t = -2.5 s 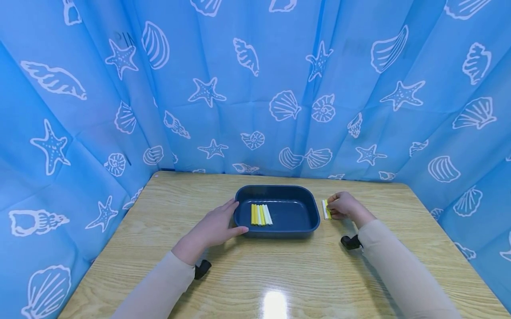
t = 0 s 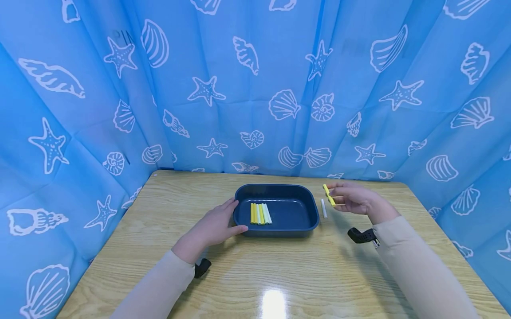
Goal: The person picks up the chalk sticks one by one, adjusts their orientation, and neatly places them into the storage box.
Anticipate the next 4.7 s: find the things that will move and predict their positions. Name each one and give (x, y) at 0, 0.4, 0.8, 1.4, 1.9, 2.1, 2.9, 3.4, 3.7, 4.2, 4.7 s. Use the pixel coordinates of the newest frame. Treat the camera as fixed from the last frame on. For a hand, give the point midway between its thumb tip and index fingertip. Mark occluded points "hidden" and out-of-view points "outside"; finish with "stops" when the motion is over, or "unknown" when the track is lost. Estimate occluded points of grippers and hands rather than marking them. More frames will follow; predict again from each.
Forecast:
yellow chalk stick: (329, 195) (318, 190) (303, 191) (288, 192) (279, 201) (276, 203) (273, 210) stops
right hand: (326, 192) (315, 186) (299, 186) (284, 189) (275, 199) (273, 201) (269, 210) (269, 208) (274, 199) (288, 194) (302, 197)

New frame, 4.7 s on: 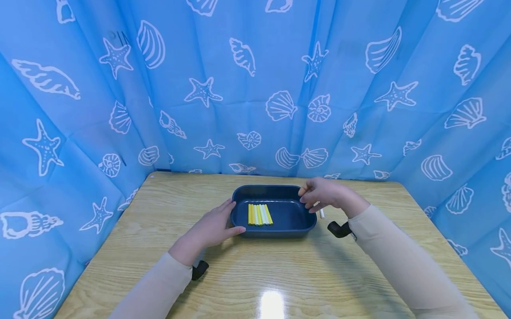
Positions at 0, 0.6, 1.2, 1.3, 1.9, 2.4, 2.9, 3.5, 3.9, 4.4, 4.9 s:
white chalk stick: (321, 210) (321, 210) (321, 210) (321, 210) (321, 209) (322, 209) (324, 209) (326, 200) (320, 193) (305, 189) (292, 189)
right hand: (299, 198) (311, 199) (319, 200) (319, 201) (321, 206) (320, 209) (320, 208) (322, 197) (316, 190) (300, 185) (288, 187)

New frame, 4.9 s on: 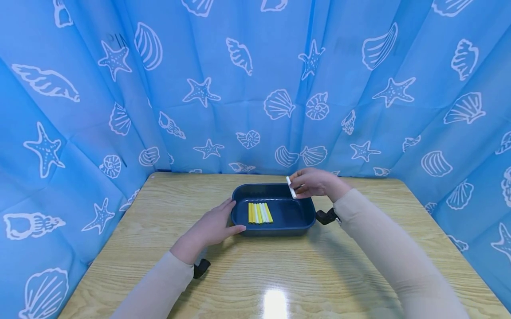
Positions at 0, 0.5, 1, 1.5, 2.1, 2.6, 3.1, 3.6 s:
white chalk stick: (291, 187) (281, 195) (275, 201) (274, 207) (273, 212) stops
right hand: (287, 185) (279, 193) (272, 199) (270, 207) (270, 209) (272, 204) (281, 205) unknown

